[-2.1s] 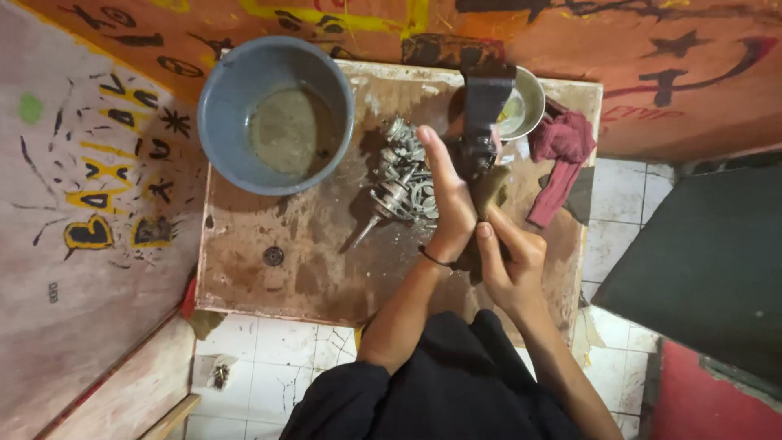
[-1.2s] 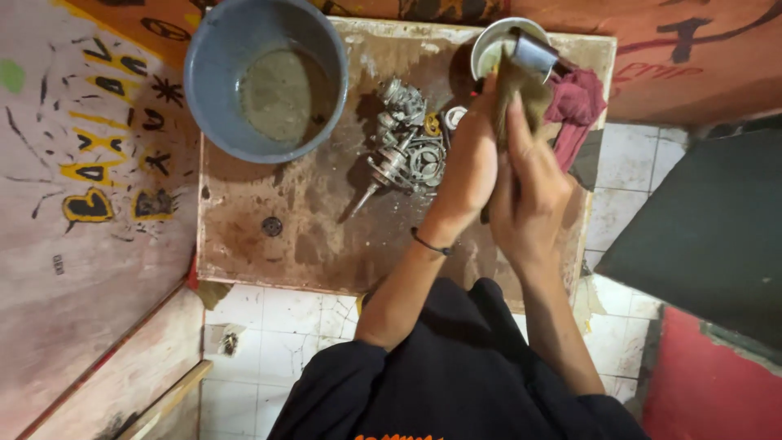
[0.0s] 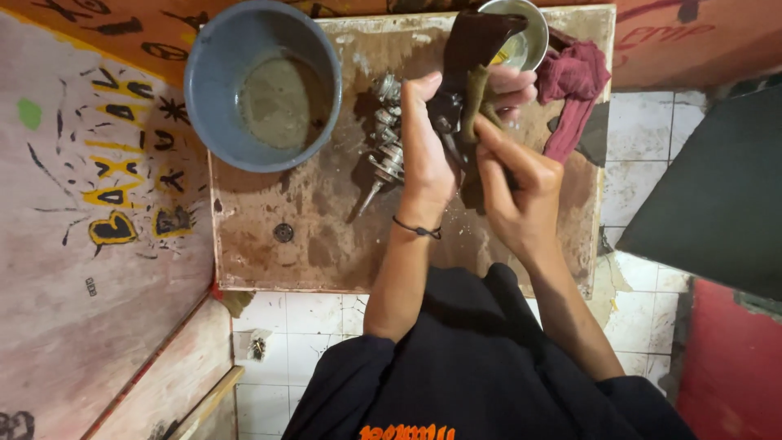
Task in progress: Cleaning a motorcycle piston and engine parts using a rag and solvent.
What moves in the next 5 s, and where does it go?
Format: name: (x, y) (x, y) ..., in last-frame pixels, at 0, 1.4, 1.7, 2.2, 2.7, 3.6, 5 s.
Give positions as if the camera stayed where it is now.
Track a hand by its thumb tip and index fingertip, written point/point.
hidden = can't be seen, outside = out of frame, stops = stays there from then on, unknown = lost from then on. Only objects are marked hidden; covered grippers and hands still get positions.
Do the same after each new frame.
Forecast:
olive green rag: (477, 108) (538, 177) (551, 52) (562, 60) (494, 161) (526, 133) (457, 134)
black and silver metal footpeg bracket: (462, 86) (470, 91) (481, 75) (484, 88) (515, 110) (582, 98) (468, 200)
left hand: (429, 76)/(509, 81) (467, 59)/(514, 39) (455, 85)/(487, 83) (475, 53)/(526, 51) (532, 61)/(586, 79) (535, 202)/(521, 145) (460, 128)/(470, 114)
right hand: (487, 156)/(480, 123) (557, 167)/(548, 147) (505, 109)/(520, 49) (532, 108)/(521, 99) (483, 145)/(487, 136) (544, 123)/(547, 99) (482, 224)/(478, 194)

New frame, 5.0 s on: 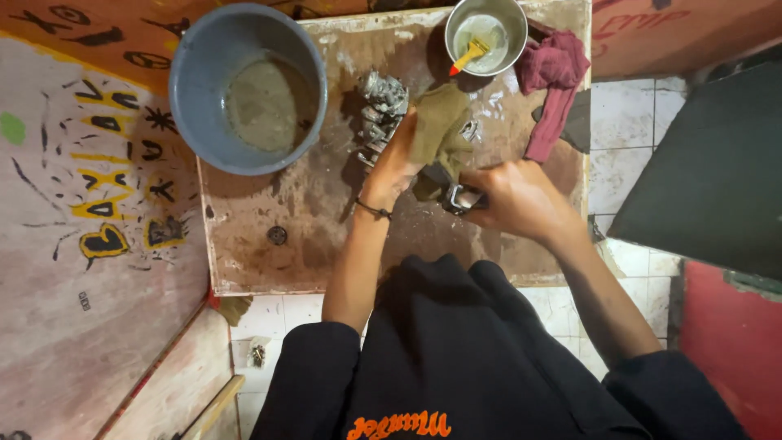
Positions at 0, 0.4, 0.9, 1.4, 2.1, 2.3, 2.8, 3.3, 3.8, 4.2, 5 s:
olive green rag: (440, 128) (437, 121) (460, 151) (448, 150) (419, 146) (465, 130) (440, 122) (445, 118) (438, 96) (452, 90) (433, 118)
black and silver metal footpeg bracket: (455, 193) (465, 185) (496, 172) (518, 131) (527, 112) (512, 82) (486, 97) (514, 111) (510, 119) (485, 129) (501, 130)
left hand: (442, 123)/(452, 108) (428, 127)/(435, 109) (456, 147)/(468, 130) (427, 147)/(444, 134) (414, 171)/(409, 144) (492, 170)/(493, 142) (432, 128)/(428, 108) (442, 139)/(443, 130) (454, 135)/(455, 116) (462, 112)/(467, 125) (459, 127)/(454, 101)
right hand: (469, 216)/(463, 187) (465, 188)/(476, 179) (487, 186)/(486, 179) (495, 163)/(501, 162) (488, 140)/(500, 145) (497, 144)/(513, 108) (491, 176)/(534, 114) (512, 135)/(513, 124) (500, 141)/(499, 159) (473, 154)/(477, 158) (506, 156)/(508, 154)

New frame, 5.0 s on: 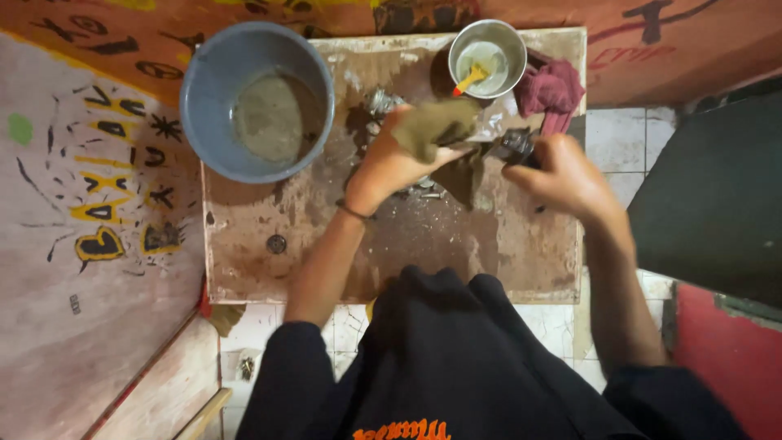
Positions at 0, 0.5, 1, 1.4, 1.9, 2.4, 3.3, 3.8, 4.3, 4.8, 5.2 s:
olive green rag: (440, 132) (460, 123) (442, 94) (469, 126) (440, 95) (431, 95) (410, 107) (402, 62) (462, 97) (469, 129) (449, 102)
black and silver metal footpeg bracket: (503, 147) (538, 130) (531, 134) (543, 139) (497, 153) (491, 145) (473, 177) (498, 196) (501, 158) (510, 118) (477, 176)
left hand: (465, 142)/(460, 117) (469, 108)/(470, 104) (443, 164)/(446, 153) (485, 208)/(492, 171) (458, 117)/(442, 118) (439, 112)/(456, 123) (396, 85)/(423, 84) (401, 60)/(432, 56) (440, 132)/(449, 122) (441, 95)/(481, 45) (433, 93)/(466, 79)
right hand: (507, 172)/(509, 170) (521, 169)/(529, 173) (509, 145)/(503, 154) (525, 146)/(519, 160) (474, 166)/(470, 154) (465, 163)/(466, 171) (476, 175)/(483, 169) (493, 220)/(489, 218) (503, 176)/(500, 186) (507, 156)/(504, 167) (494, 187)/(489, 188)

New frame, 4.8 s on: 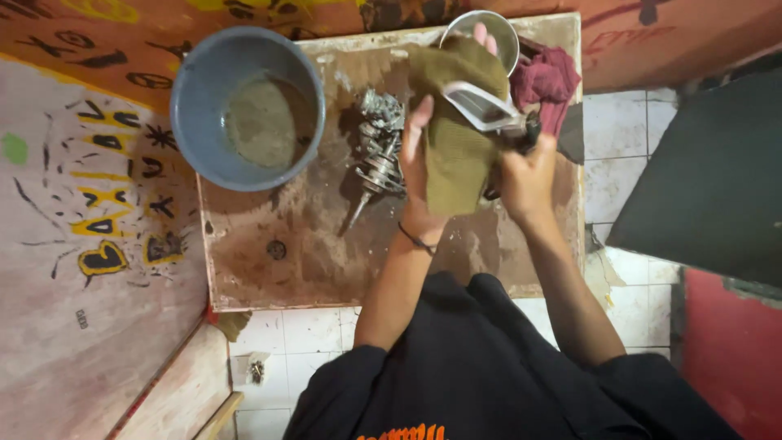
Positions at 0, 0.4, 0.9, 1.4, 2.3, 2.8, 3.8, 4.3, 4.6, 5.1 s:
olive green rag: (457, 134) (438, 106) (447, 133) (407, 121) (450, 158) (483, 142) (503, 147) (535, 162) (507, 153) (502, 163)
black and silver metal footpeg bracket: (501, 119) (471, 178) (500, 101) (466, 184) (468, 93) (417, 110) (587, 182) (546, 190) (520, 169) (516, 149)
left hand: (426, 102)/(465, 49) (421, 98)/(454, 81) (423, 111)/(457, 95) (382, 78)/(421, 34) (401, 103)/(452, 126) (383, 116)/(443, 122) (461, 152)/(464, 143) (496, 199)/(501, 181) (456, 174)/(484, 153) (483, 197)/(484, 170)
right hand: (500, 157)/(498, 169) (488, 188)/(483, 190) (506, 132)/(504, 142) (485, 186)/(484, 184) (500, 173)/(485, 159) (539, 142)/(525, 144) (579, 115)/(570, 119) (582, 107)/(591, 105) (547, 113)/(555, 111) (543, 113)/(550, 117)

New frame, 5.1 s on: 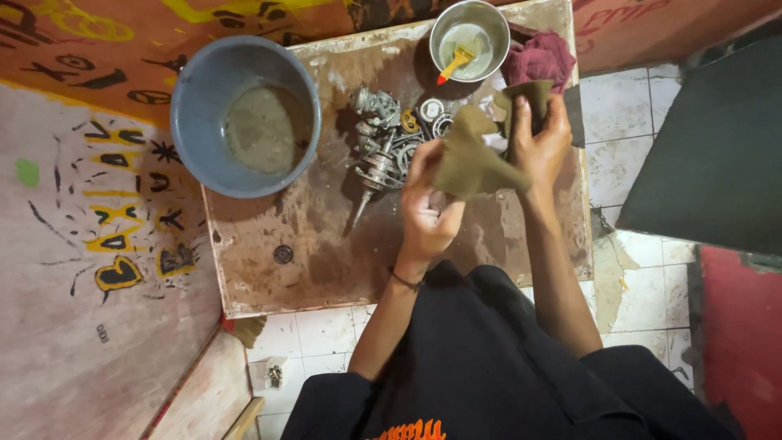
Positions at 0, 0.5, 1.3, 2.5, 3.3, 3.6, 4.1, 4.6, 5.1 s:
olive green rag: (483, 153) (439, 135) (431, 151) (450, 133) (418, 186) (289, 166) (261, 339) (311, 308) (396, 253)
black and silver metal footpeg bracket: (499, 137) (451, 158) hidden (463, 208) (496, 250) (460, 217) (348, 246) (316, 222) (310, 211)
left hand: (464, 188)/(462, 161) (402, 127)/(394, 119) (325, 96)/(361, 109) (381, 69)/(419, 85) (320, 84)/(377, 89) (248, 146)/(309, 150) (228, 332)/(252, 317) (282, 306)/(298, 291) (413, 274)/(391, 250)
right hand: (522, 99)/(530, 102) (483, 140)/(510, 131) (499, 178)/(486, 164) (479, 171)/(499, 159) (466, 234)/(460, 187) (457, 231)/(466, 205) (354, 251)/(355, 255) (325, 234)/(331, 223) (402, 233)/(392, 237)

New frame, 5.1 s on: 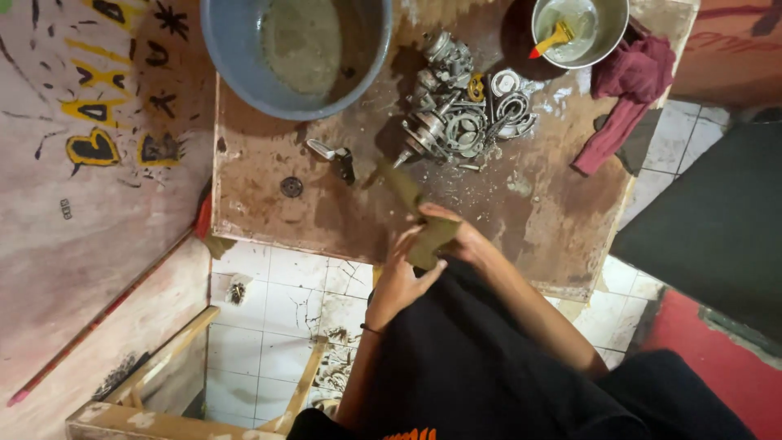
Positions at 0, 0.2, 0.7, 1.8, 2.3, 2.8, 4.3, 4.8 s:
olive green rag: (425, 230) (472, 222) (550, 214) (544, 222) (553, 207) (641, 105) (626, 202) (546, 203)
silver motorcycle piston: (505, 83) (505, 83) (505, 83) hidden (519, 91) (530, 126) (475, 89) (384, 45)
left hand: (444, 262)/(427, 230) (454, 256)/(445, 241) (505, 75)/(505, 58) (517, 83)/(496, 59) (509, 74)/(544, 75) (508, 92)/(548, 110) (515, 109)/(535, 126) (402, 85)/(383, 67)
right hand: (432, 208)/(419, 208) (497, 204)/(476, 203) (581, 217)/(555, 206) (568, 223)/(546, 222) (589, 212)/(563, 194) (613, 159)/(629, 121) (658, 186)/(650, 170) (565, 192)/(561, 179)

